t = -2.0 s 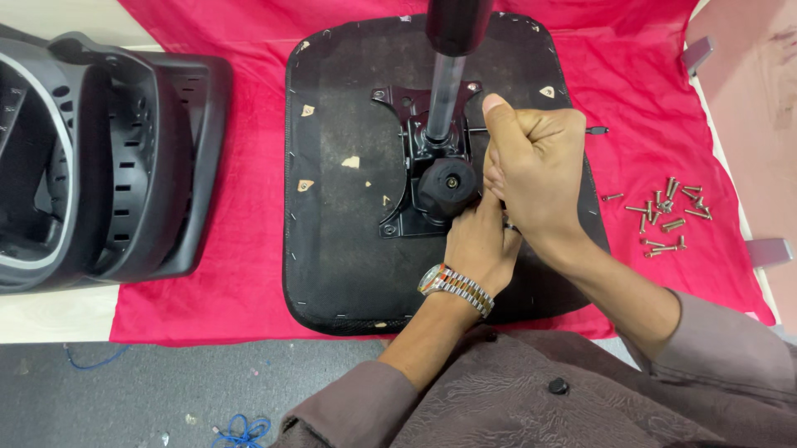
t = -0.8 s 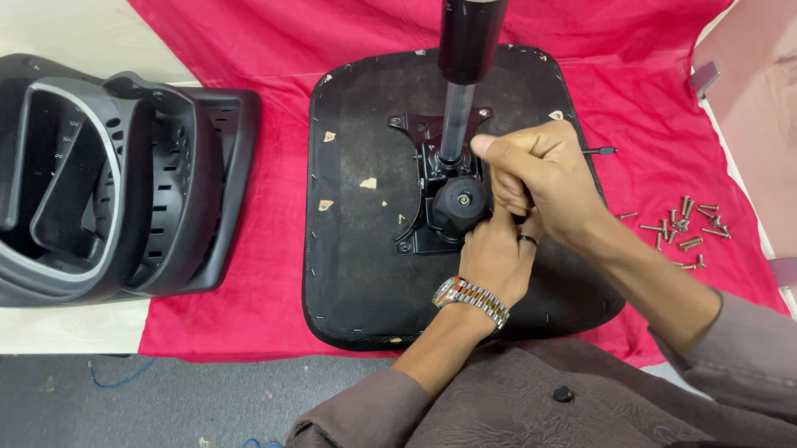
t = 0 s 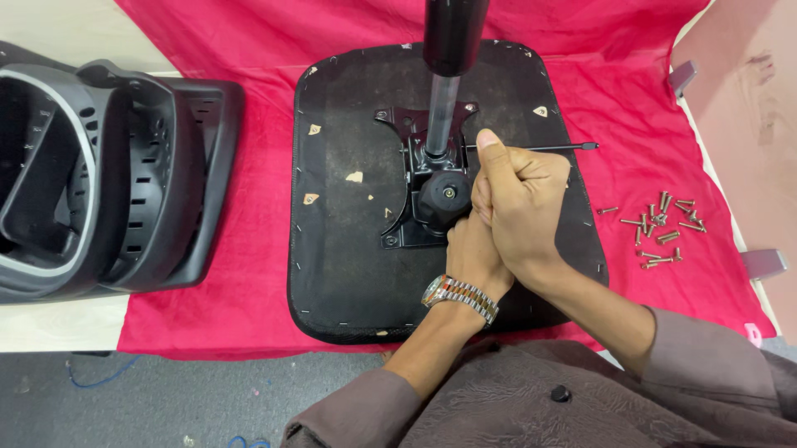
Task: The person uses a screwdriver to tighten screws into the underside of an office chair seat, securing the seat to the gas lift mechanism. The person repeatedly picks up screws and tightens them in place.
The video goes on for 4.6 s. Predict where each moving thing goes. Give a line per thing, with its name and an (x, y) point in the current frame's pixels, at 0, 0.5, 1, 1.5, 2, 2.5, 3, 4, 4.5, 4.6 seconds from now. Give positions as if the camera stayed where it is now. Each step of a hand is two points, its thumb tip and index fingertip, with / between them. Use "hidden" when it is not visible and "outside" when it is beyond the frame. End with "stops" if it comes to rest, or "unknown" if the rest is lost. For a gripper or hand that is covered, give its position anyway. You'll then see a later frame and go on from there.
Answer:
black-handled screwdriver: (516, 190) (517, 187) (510, 179) (515, 171) (514, 173) (518, 186) (526, 197) (526, 176) (517, 188) (521, 183)
left hand: (519, 221)/(503, 211) (526, 212)/(503, 195) (514, 204)/(501, 192) (514, 204)/(504, 184) (514, 209)/(502, 196) (513, 216)/(506, 208) (505, 229)/(518, 222) (503, 229)/(507, 221) (499, 229)/(500, 201) (498, 229)/(508, 224)
right hand: (488, 137)/(495, 203) (465, 150)/(525, 195) (503, 92)/(511, 168) (523, 190)/(503, 162) (504, 197)/(503, 168) (502, 144)/(528, 198) (512, 158)/(520, 202) (487, 154)/(548, 188) (501, 133)/(519, 193) (493, 148)/(534, 200)

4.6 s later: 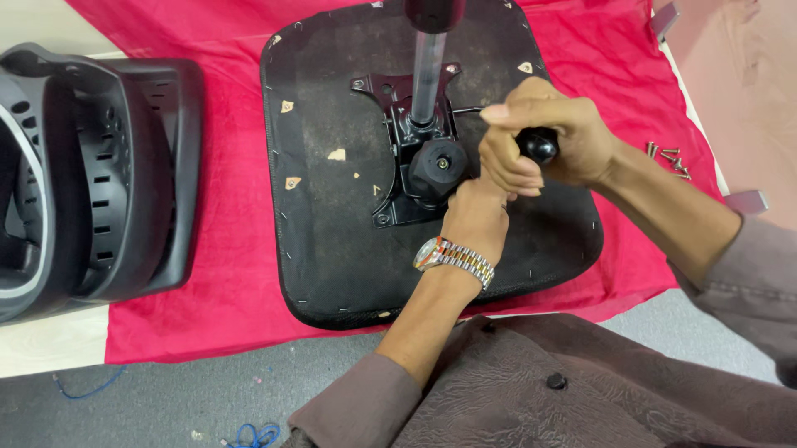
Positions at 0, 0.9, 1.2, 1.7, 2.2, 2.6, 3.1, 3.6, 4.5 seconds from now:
black-handled screwdriver: (532, 151) (535, 165) (517, 173) (509, 178) (517, 178) (517, 181) (519, 178) (521, 174) (510, 176)
left hand: (498, 198)/(508, 193) (510, 194)/(505, 186) (512, 193)/(503, 193) (504, 199)/(503, 191) (515, 198)/(504, 193) (507, 198)/(499, 195) (489, 208)/(496, 203) (503, 201)/(496, 197) (500, 203)/(496, 196)
right hand: (499, 112)/(545, 169) (530, 106)/(529, 167) (497, 141)/(565, 159) (495, 141)/(559, 171) (520, 174)/(583, 162) (519, 146)/(584, 161) (491, 162)/(535, 209) (514, 101)/(539, 163) (529, 80)/(564, 152)

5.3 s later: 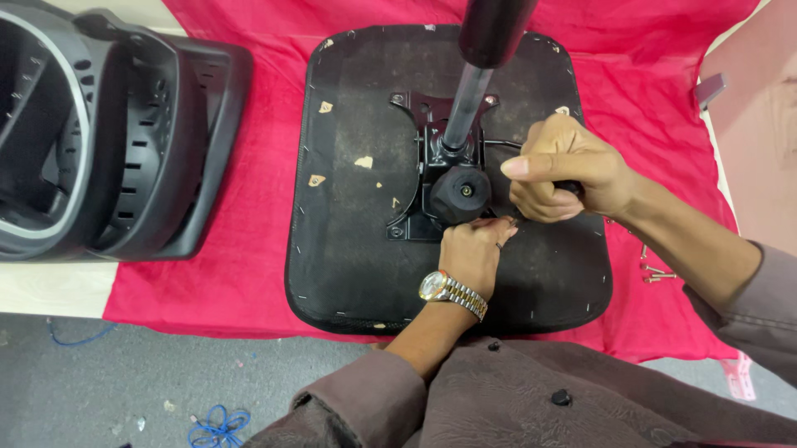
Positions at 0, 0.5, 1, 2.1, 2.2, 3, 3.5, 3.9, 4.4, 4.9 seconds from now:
black-handled screwdriver: (555, 194) (540, 194) (533, 210) (530, 188) (529, 182) (588, 192) (591, 198) (561, 185) stops
left hand: (514, 225)/(511, 223) (513, 225)/(509, 221) (495, 232)/(509, 228) (514, 219)/(504, 225) (514, 221)/(508, 228) (518, 225)/(518, 218) (502, 238)/(519, 226) (502, 242)/(517, 230) (481, 252)/(497, 232) (421, 235)/(396, 208)
right hand: (515, 160)/(580, 197) (535, 135)/(572, 192) (550, 146)/(530, 214) (507, 128)/(559, 187) (504, 118)/(548, 183) (678, 104)/(662, 162) (664, 198)/(667, 204) (607, 184)/(599, 179) (615, 223)/(613, 207) (620, 229)/(612, 214)

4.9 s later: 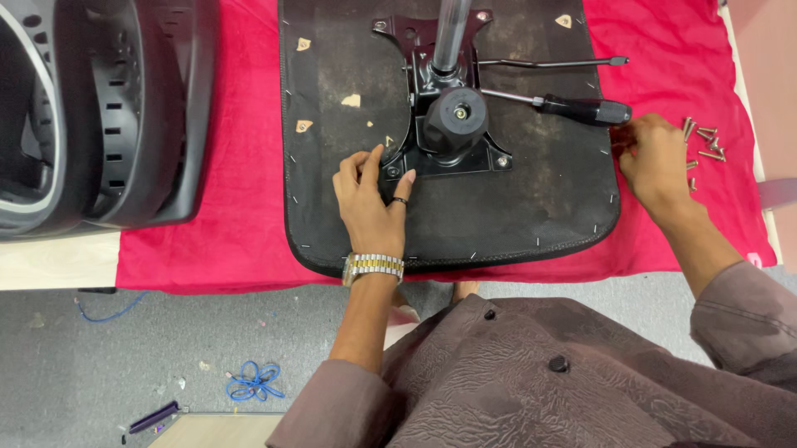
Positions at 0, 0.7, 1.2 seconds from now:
left hand: (410, 175)/(381, 149) (424, 192)/(394, 153) (431, 194)/(389, 144)
right hand: (628, 150)/(619, 134) (630, 136)/(628, 129) (465, 161)/(468, 147)

